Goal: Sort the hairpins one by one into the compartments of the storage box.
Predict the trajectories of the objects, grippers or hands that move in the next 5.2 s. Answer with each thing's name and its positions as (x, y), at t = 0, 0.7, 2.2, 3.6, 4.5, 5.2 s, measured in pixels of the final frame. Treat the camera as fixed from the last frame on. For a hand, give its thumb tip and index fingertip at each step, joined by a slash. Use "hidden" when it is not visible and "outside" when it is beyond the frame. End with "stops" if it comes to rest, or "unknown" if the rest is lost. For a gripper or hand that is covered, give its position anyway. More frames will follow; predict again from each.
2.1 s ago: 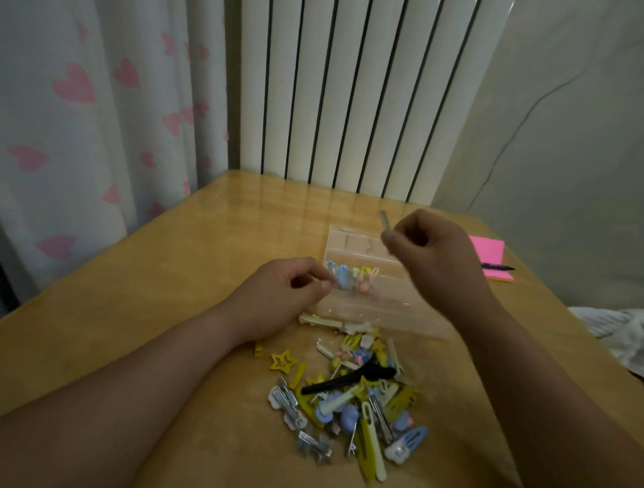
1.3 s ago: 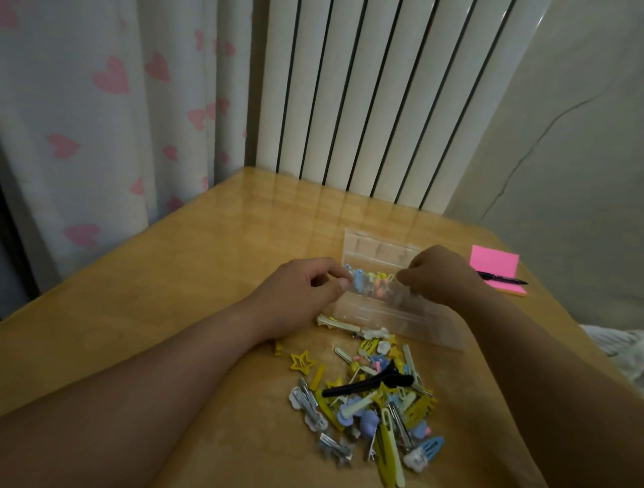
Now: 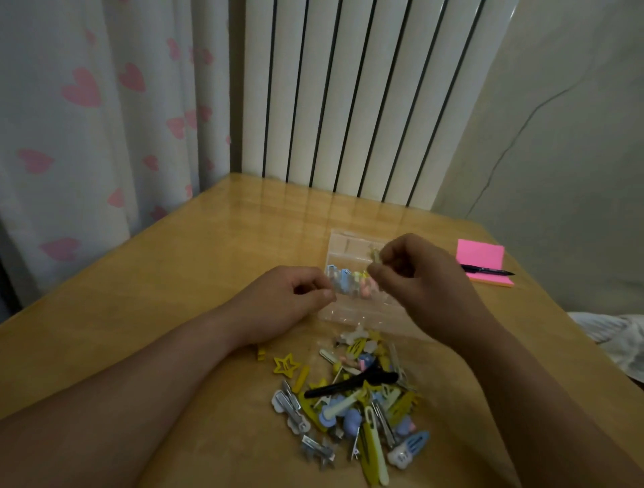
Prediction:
long cream hair clip: (374, 256) hidden (395, 293) stops
small mint hair clip: (328, 356) (328, 356) (321, 353) hidden (404, 299) (404, 299)
left hand: (330, 292)/(336, 301) (332, 296)/(332, 303) (299, 255)/(317, 270) (324, 282)/(334, 286) (274, 230)/(301, 242) (271, 230)/(294, 246)
right hand: (372, 268)/(381, 266) (397, 280)/(403, 284) (328, 360)/(339, 356) (404, 262)/(402, 269) (286, 335)/(272, 314) (273, 355)/(270, 339)

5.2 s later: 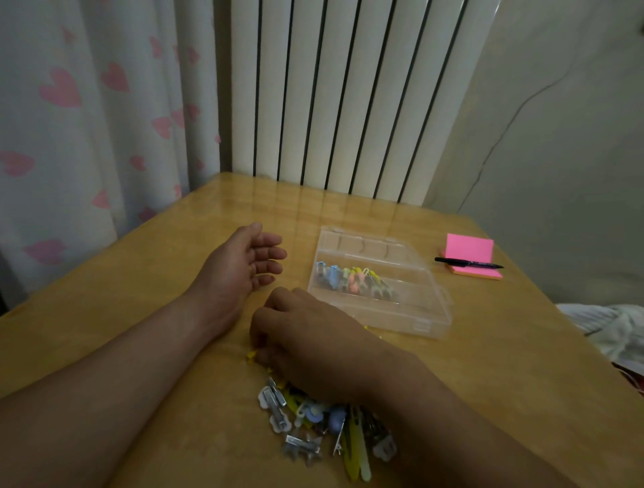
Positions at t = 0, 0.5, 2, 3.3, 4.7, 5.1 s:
yellow open star hair clip: (253, 356) (275, 311) (408, 287) stops
yellow open star hair clip: (269, 368) (269, 368) (269, 368) (393, 276) (396, 286) (396, 286)
yellow snap hair clip: (344, 345) (344, 345) (344, 345) (344, 345) (342, 345) (377, 256)
left hand: (257, 228)/(282, 244) (264, 231)/(286, 246) (280, 241)/(290, 254) (282, 245)/(293, 256) (290, 254)/(298, 266) (289, 254)/(297, 265)
right hand: (259, 352)/(257, 337) (279, 317)/(283, 311) (297, 332)/(282, 325) (399, 272)/(393, 275) (359, 338)/(332, 329) (382, 265)/(377, 261)

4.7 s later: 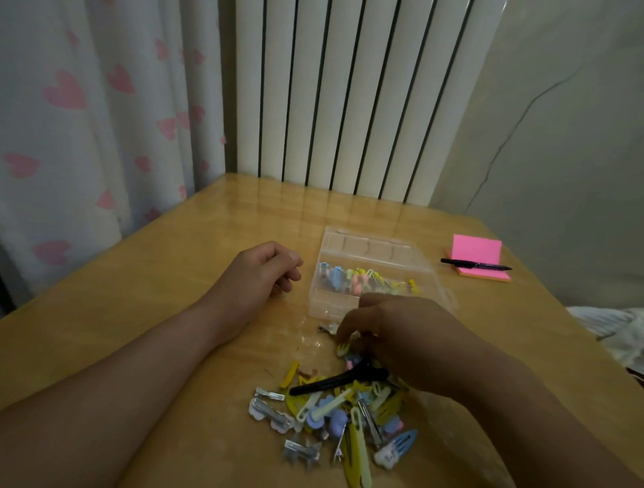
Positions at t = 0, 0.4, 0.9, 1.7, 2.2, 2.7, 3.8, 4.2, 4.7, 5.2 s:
yellow snap hair clip: (344, 347) (381, 257) (411, 280) (408, 287) (406, 293) (406, 293) hidden hidden hidden hidden
white decorated hair clip: (330, 329) (330, 329) (330, 329) (330, 329) (334, 335) (333, 344) (412, 275) (417, 295) stops
right hand: (361, 340)/(334, 331) (386, 266)/(380, 262) (408, 269)/(410, 274) (374, 285)/(368, 291) (339, 331)/(328, 317) (339, 342)/(324, 321) (412, 274)/(423, 278) (420, 259)/(420, 266) (373, 333)/(365, 321) (392, 347)/(379, 345)

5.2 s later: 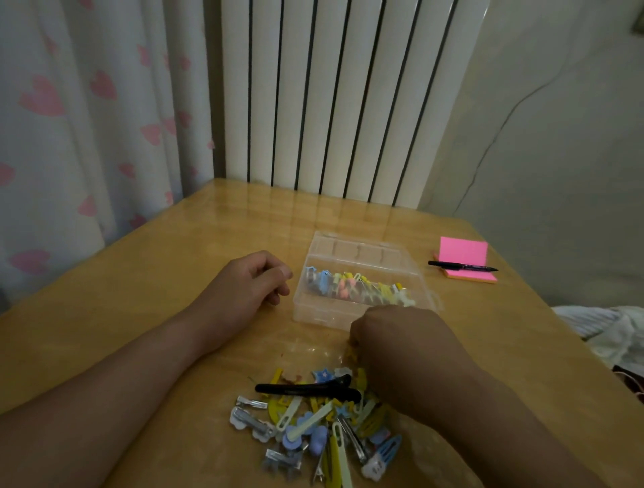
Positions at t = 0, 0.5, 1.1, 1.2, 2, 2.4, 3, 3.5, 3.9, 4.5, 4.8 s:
small yellow star hair clip: (352, 347) (351, 348) (356, 304) (356, 297) (397, 286) stops
small yellow star hair clip: (354, 352) (354, 352) (354, 352) (354, 352) (354, 352) (354, 352) (352, 351) (366, 321) (377, 299) (391, 268) (385, 282)
left hand: (285, 269)/(290, 279) (286, 270)/(289, 279) (287, 268)/(290, 280) (286, 269)/(289, 279) (286, 269)/(288, 280) (287, 269)/(288, 280) (303, 291)/(313, 299) (302, 290)/(312, 298) (301, 289)/(313, 297) (305, 294)/(309, 299) (304, 293)/(308, 299)
right hand: (377, 351)/(364, 349) (377, 348)/(365, 346) (347, 321)/(351, 331) (361, 290)/(357, 299) (390, 268)/(385, 269) (365, 320)/(351, 311) (364, 354)/(352, 350) (360, 352)/(355, 347) (354, 351)/(339, 335) (396, 266)/(392, 263) (393, 275)/(385, 277)

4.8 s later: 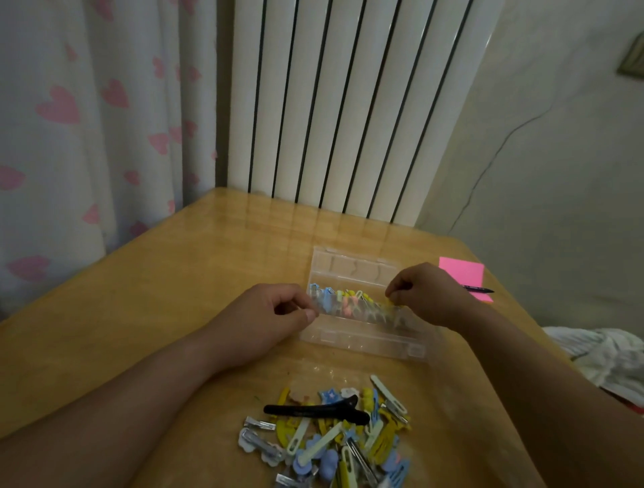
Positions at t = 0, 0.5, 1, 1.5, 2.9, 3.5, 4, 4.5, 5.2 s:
small white flower hair clip: (349, 393) (349, 393) (349, 393) (346, 392) (380, 303) stops
small cream star hair clip: hidden hidden hidden hidden (357, 406) (355, 405) (361, 347) (401, 301) (390, 312)
right hand: (395, 294)/(388, 296) (426, 277)/(415, 276) (369, 369)/(358, 363) (344, 392)/(337, 383) (381, 327)/(372, 327) (354, 410)/(351, 396) (361, 355)/(362, 350) (405, 295)/(399, 295) (415, 290)/(403, 288)

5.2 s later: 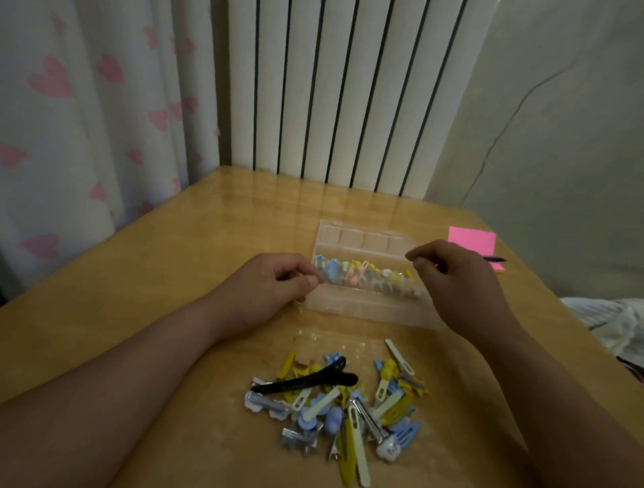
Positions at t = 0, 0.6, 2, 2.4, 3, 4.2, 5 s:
small blue star hair clip: (332, 358) (332, 358) (332, 358) (332, 358) (327, 345) (402, 270) (412, 273)
right hand: (422, 257)/(410, 256) (327, 327)/(315, 326) (434, 252)/(430, 256) (354, 344)/(324, 335) (329, 348)/(328, 343) (405, 264)/(404, 265) (386, 323)/(394, 326)

